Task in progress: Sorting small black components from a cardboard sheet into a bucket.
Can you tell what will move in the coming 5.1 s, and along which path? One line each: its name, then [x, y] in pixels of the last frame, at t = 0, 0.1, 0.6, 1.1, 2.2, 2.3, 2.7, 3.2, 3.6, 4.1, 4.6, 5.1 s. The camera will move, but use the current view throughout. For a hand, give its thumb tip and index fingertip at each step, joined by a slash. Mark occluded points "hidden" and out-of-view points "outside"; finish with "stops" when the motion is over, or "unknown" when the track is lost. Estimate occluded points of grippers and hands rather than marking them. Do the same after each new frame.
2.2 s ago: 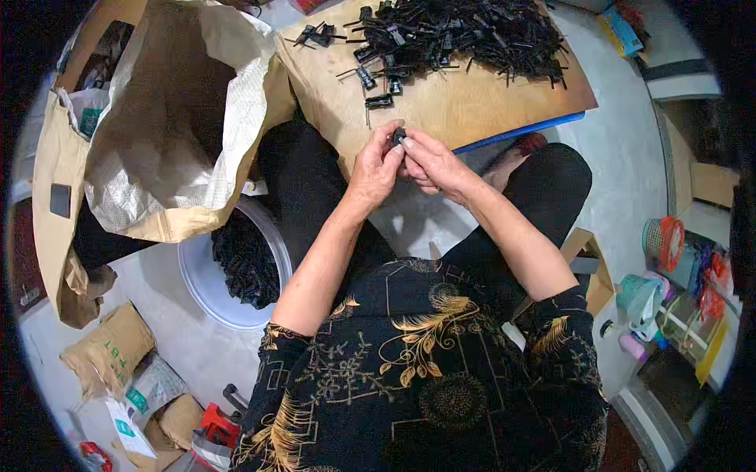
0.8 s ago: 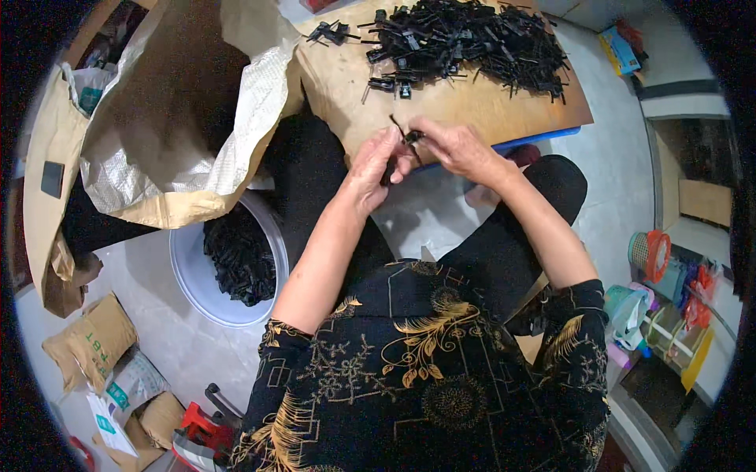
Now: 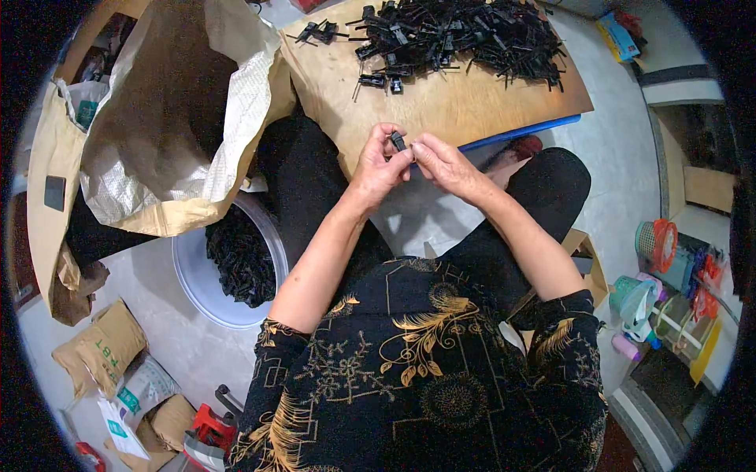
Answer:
black plastic component: [397, 140] [398, 142] [398, 143] [389, 133] [404, 141] [404, 136] [404, 132] [367, 138] [206, 242] hidden hidden hidden
black plastic component: [372, 80] [372, 80] [372, 80] [372, 80] [372, 80] [372, 80] [372, 80] [372, 80] [370, 82] [385, 143] [400, 159] [392, 155]
left hand: [414, 153]/[404, 136] [415, 153]/[404, 137] [409, 151]/[400, 134] [403, 140]/[395, 122] [406, 151]/[405, 128] [404, 148]/[403, 126] [406, 145]/[405, 125] [373, 156]/[369, 131] [232, 252]/[220, 236] [362, 132]/[385, 134] [400, 157]/[402, 147] [404, 166]/[396, 148]
right hand: [416, 147]/[417, 159] [413, 147]/[417, 161] [407, 145]/[411, 155] [413, 139]/[408, 145] [415, 133]/[406, 148] [415, 135]/[404, 149] [411, 134]/[400, 140] [392, 111]/[390, 122] [382, 80]/[381, 71] [400, 146]/[380, 126] [422, 159]/[416, 144] [403, 157]/[402, 166]

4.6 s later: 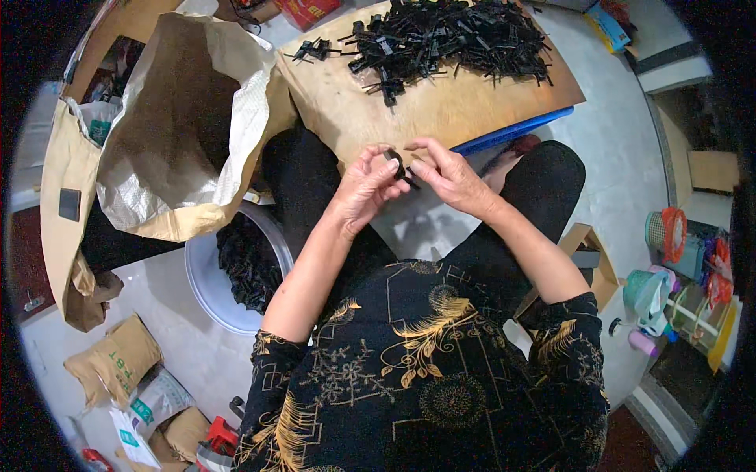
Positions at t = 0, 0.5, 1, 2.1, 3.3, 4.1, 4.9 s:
black plastic component: [395, 163] [388, 160] [380, 154] [399, 166] [387, 146] [379, 169] hidden
black plastic component: [321, 47] [321, 47] [321, 47] [321, 47] [321, 47] [377, 115] [395, 166]
left hand: [395, 161]/[397, 152] [401, 170]/[392, 154] [391, 163]/[381, 148] [408, 173]/[413, 150] [393, 153]/[390, 137] [381, 135]/[373, 126] [409, 177]/[397, 155]
right hand: [414, 162]/[409, 148] [399, 162]/[399, 171] [394, 157]/[390, 161] [401, 158]/[396, 156] [346, 61]/[352, 58] [399, 142]/[399, 136] [408, 170]/[415, 177]

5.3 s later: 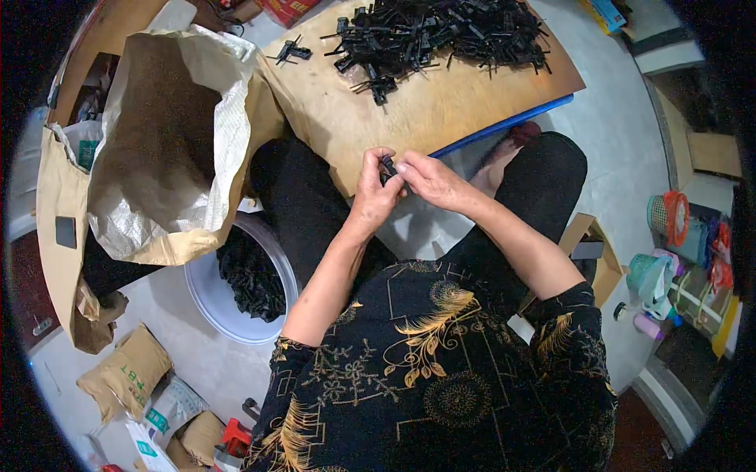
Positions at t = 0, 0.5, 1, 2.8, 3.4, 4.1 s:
black plastic component: [387, 165] [384, 166] [370, 160] [383, 155] hidden hidden
black plastic component: [300, 52] [300, 52] [300, 52] [300, 52] [299, 54] [348, 141]
left hand: [404, 175]/[393, 154] [398, 169]/[386, 154] [385, 166]/[372, 150] [385, 164]/[383, 143] [259, 269]/[254, 257] [316, 226]/[306, 191]
right hand: [400, 169]/[401, 173] [394, 166]/[394, 167] [403, 159]/[403, 155] [391, 156]/[380, 158] [309, 60]/[321, 52] [375, 142]/[360, 127]

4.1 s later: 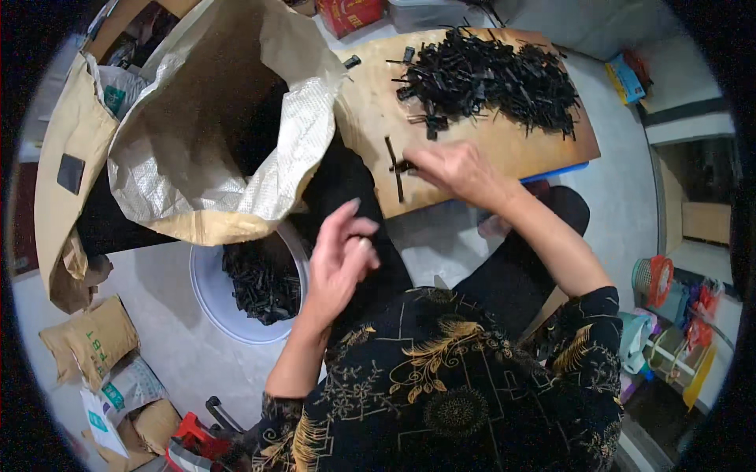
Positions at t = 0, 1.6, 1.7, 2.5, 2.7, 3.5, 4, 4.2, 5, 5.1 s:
black plastic component: [403, 166] [432, 197] [432, 197] [425, 189] [417, 183] [449, 203] [436, 185] [436, 182] [426, 178] [426, 180]
thin metal hand tool: hidden hidden hidden hidden [427, 200] [454, 183] hidden hidden hidden hidden
left hand: [362, 241]/[355, 205] [434, 209]/[427, 189] [434, 209]/[427, 189] [427, 196]/[421, 182] [419, 189]/[414, 171] [440, 206]/[445, 185] [429, 195]/[430, 173] stops
right hand: [424, 173]/[415, 157] [439, 201]/[434, 213] [438, 201]/[434, 212] [429, 193]/[426, 197] [439, 191]/[433, 190] [445, 194]/[431, 193] [442, 187]/[427, 192] [439, 187]/[423, 185] [431, 155]/[427, 156] [398, 106]/[399, 104]

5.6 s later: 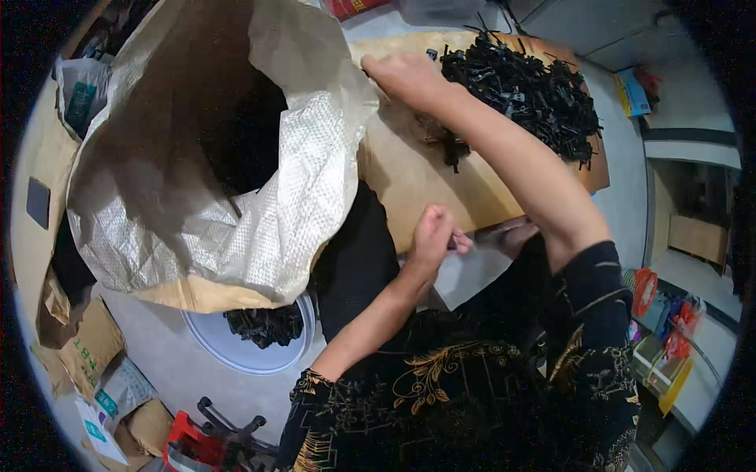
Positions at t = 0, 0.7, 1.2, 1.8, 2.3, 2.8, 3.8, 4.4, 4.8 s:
black plastic component: [452, 242] [440, 266] [430, 266] hidden hidden [414, 251] hidden hidden hidden
black plastic component: [365, 70] [474, 253] [464, 239] [452, 225] [442, 224] [435, 219] [454, 236] [441, 224] [433, 218]
left hand: [449, 212]/[453, 218] [457, 239]/[470, 241] [459, 247]/[458, 221] [447, 236]/[448, 212] [439, 227]/[444, 209] [429, 215]/[426, 196] [453, 244]/[454, 216] [443, 231]/[442, 216] [437, 222]/[431, 207]
right hand: [387, 81]/[378, 70] [479, 247]/[470, 234] [469, 247]/[469, 223] [453, 231]/[440, 223] [444, 217]/[432, 212] [453, 226]/[447, 218] [456, 230]/[451, 235] [448, 227]/[444, 240] [442, 213]/[440, 226]

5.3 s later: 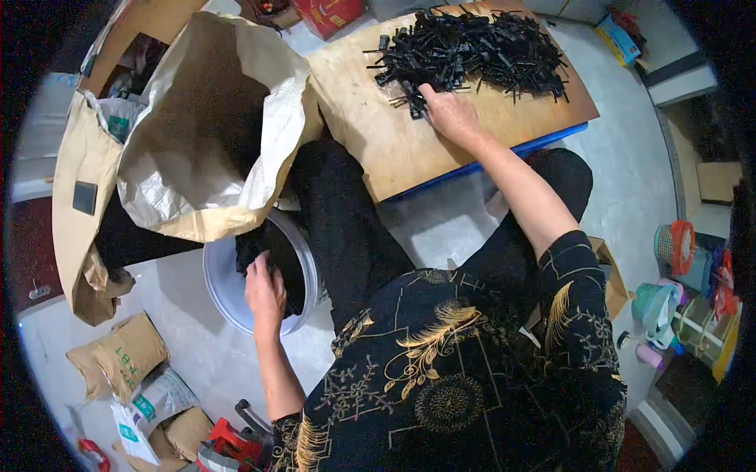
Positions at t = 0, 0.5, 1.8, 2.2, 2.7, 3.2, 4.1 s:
black plastic component: hidden [435, 112] [417, 176] [432, 236] [426, 297] [432, 249] [445, 128]
left hand: [278, 268]/[267, 251] [391, 168]/[392, 157] [412, 160]/[409, 157] [434, 225]/[451, 223] [418, 290]/[440, 296] [427, 245]/[440, 229] [442, 142]/[448, 122]
right hand: [430, 106]/[428, 93] [444, 119]/[442, 110] [439, 167]/[438, 162] [448, 232]/[441, 220] [440, 286]/[446, 272] [440, 236]/[442, 221] [452, 130]/[439, 127]

